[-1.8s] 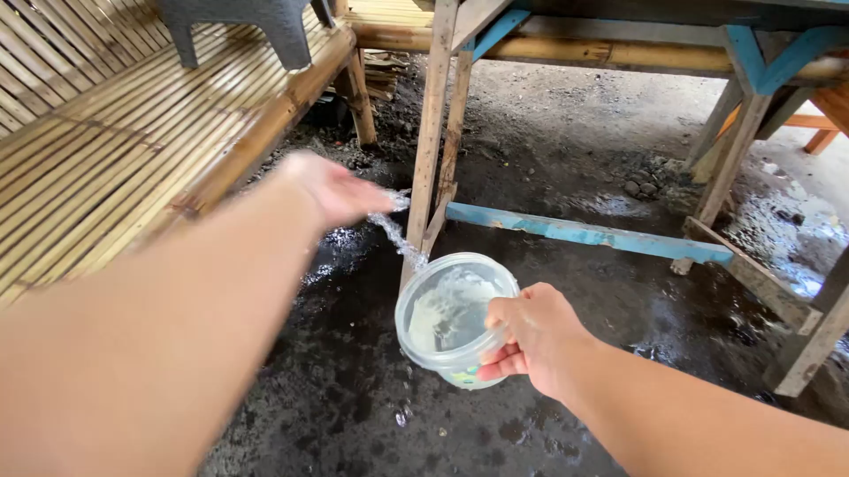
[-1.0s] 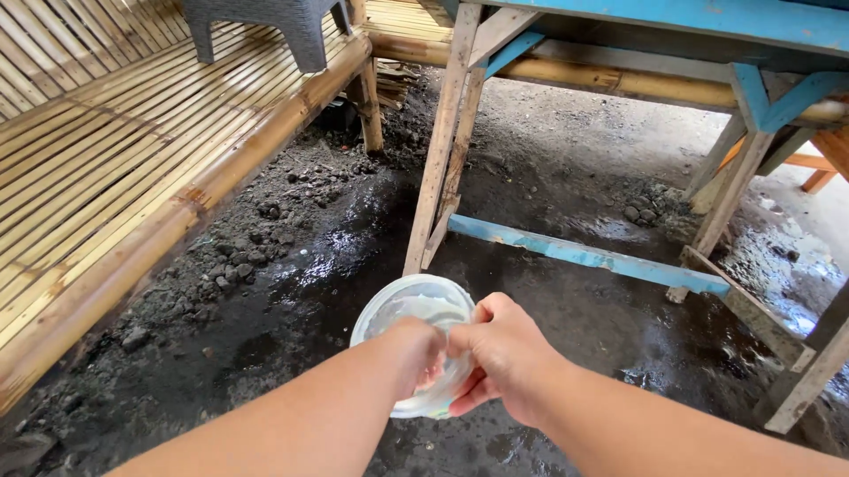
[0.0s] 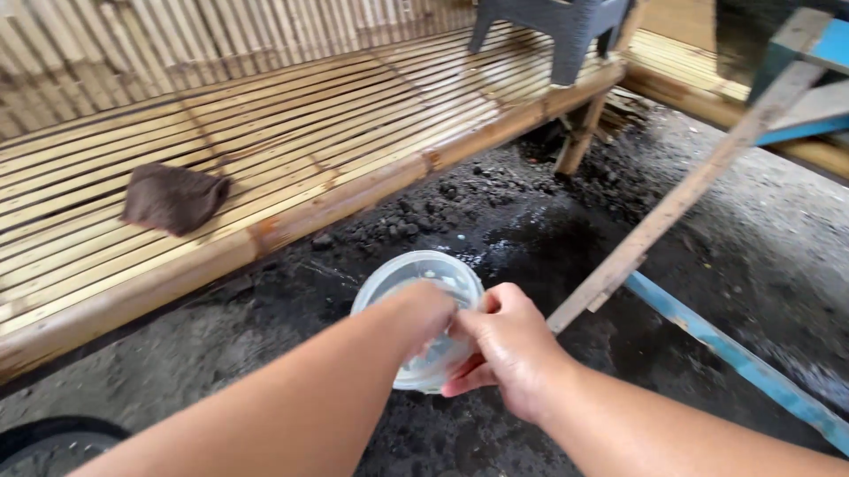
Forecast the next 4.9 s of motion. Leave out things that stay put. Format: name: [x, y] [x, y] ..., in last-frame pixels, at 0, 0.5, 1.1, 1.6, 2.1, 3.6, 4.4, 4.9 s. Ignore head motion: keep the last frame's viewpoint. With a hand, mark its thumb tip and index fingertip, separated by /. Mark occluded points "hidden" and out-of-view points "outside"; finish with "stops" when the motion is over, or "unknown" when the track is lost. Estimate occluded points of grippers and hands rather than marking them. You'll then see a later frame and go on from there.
clear plastic tub: [421, 322] [367, 341] [628, 428] outside [603, 362] outside [244, 436] [373, 429]
left hand: [456, 315]/[452, 326] [169, 259]/[156, 266] [502, 353]/[489, 353] outside [425, 286]/[414, 267] outside [231, 422]/[230, 418] [367, 463]/[363, 452]
right hand: [450, 317]/[476, 313] [392, 327]/[396, 333] [672, 419]/[667, 419] outside [673, 343]/[652, 353] outside [632, 321]/[630, 298] [568, 250]/[570, 235]

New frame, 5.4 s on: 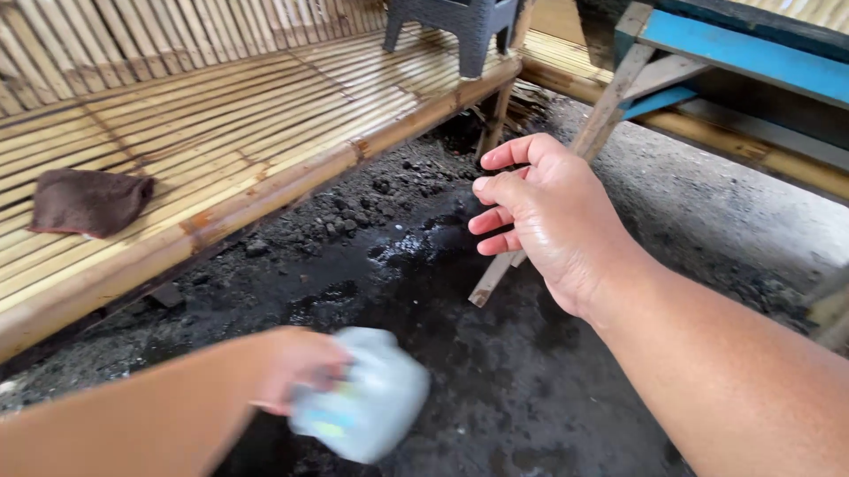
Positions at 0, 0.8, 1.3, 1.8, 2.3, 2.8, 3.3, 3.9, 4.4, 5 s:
clear plastic tub: [361, 395] [707, 431] outside outside outside outside outside outside outside outside
left hand: [346, 361]/[344, 373] [691, 425]/[680, 409] outside outside outside outside outside outside outside [526, 468]/outside
right hand: [480, 181]/[486, 169] outside outside outside outside outside outside outside outside outside

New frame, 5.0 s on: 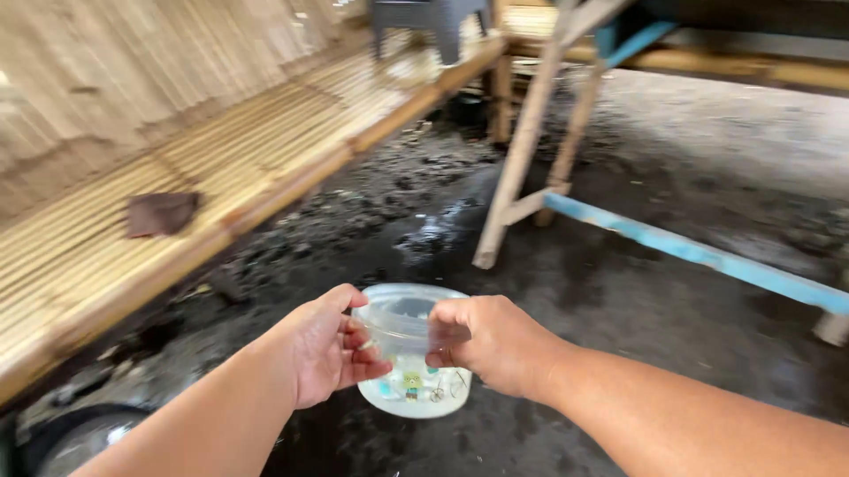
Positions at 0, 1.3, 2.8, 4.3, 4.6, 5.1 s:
clear plastic tub: [413, 350] [663, 258] [572, 276] [717, 241] [704, 290] [459, 135]
left hand: [368, 299]/[356, 320] [626, 243]/[620, 255] [340, 240]/[348, 252] [720, 245]/[703, 224] [693, 266]/[680, 272] [468, 113]/[476, 102]
right hand: [432, 365]/[440, 349] [704, 244]/[711, 252] [562, 243]/[585, 254] [736, 83]/[801, 37] [621, 79]/[653, 42] [563, 75]/[583, 56]

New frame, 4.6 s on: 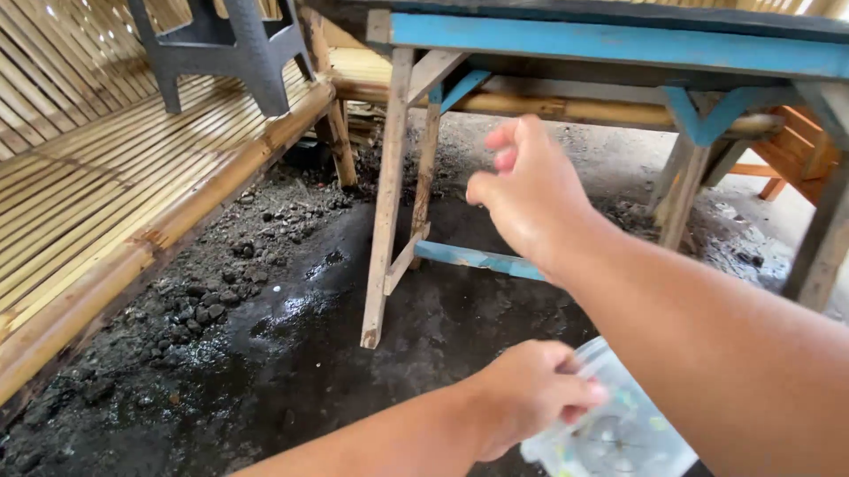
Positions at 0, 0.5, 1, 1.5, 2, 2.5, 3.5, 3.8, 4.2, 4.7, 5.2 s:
clear plastic tub: [617, 424] [285, 232] [571, 322] outside outside outside outside outside outside outside outside
left hand: [597, 395]/[584, 398] [291, 204]/[299, 186] [567, 328]/[584, 299] outside outside outside outside outside outside outside outside
right hand: [472, 194]/[494, 147] [399, 175]/[415, 149] [625, 264]/[665, 266] outside outside outside outside outside outside outside/[603, 475] outside

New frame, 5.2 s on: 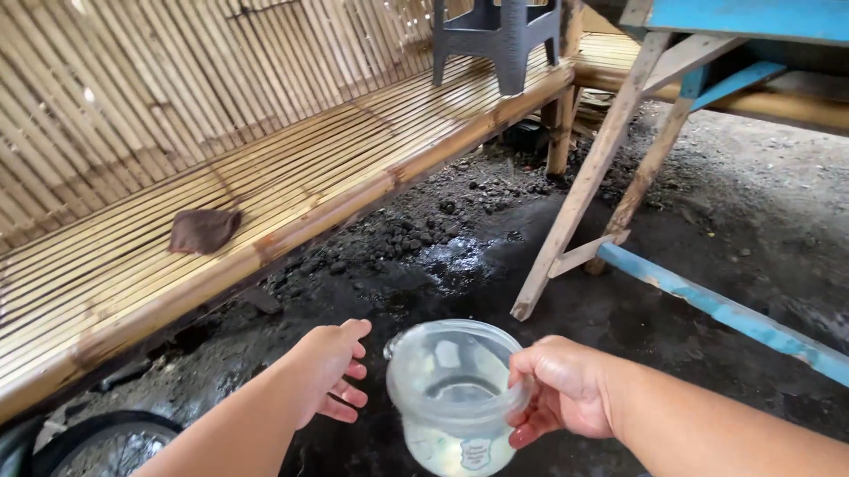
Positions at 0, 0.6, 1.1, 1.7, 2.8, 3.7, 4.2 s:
clear plastic tub: [459, 397] outside outside [702, 196] [276, 471] [401, 259] [444, 225]
left hand: [368, 326]/[363, 358] [629, 249]/[619, 260] [623, 245]/[616, 256] [664, 161]/[670, 164] [210, 352]/[181, 349] [376, 196]/[366, 195] [382, 199]/[372, 200]
right hand: [517, 377]/[510, 382] outside unknown

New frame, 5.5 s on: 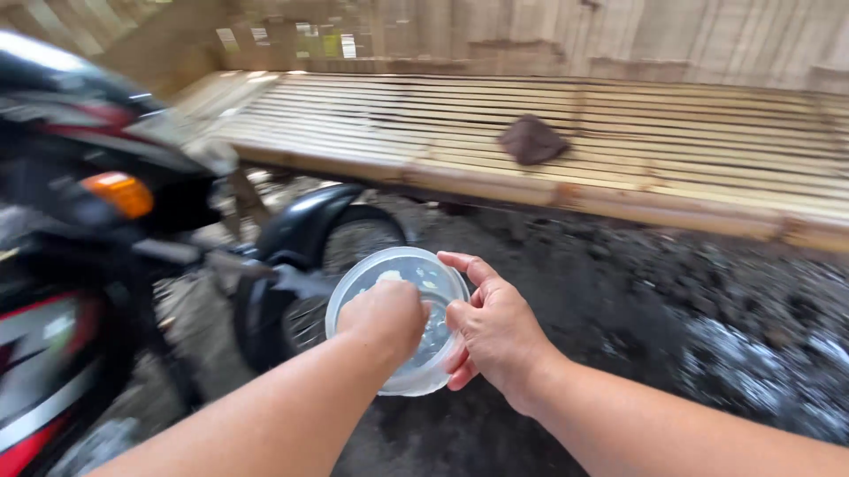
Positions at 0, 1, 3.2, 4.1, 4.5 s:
clear plastic tub: [399, 321] [568, 321] hidden outside hidden
left hand: [421, 326]/[408, 322] [468, 270]/[469, 261] [633, 287]/[624, 291] outside unknown
right hand: [445, 308]/[438, 261] [597, 294]/[590, 304] outside unknown

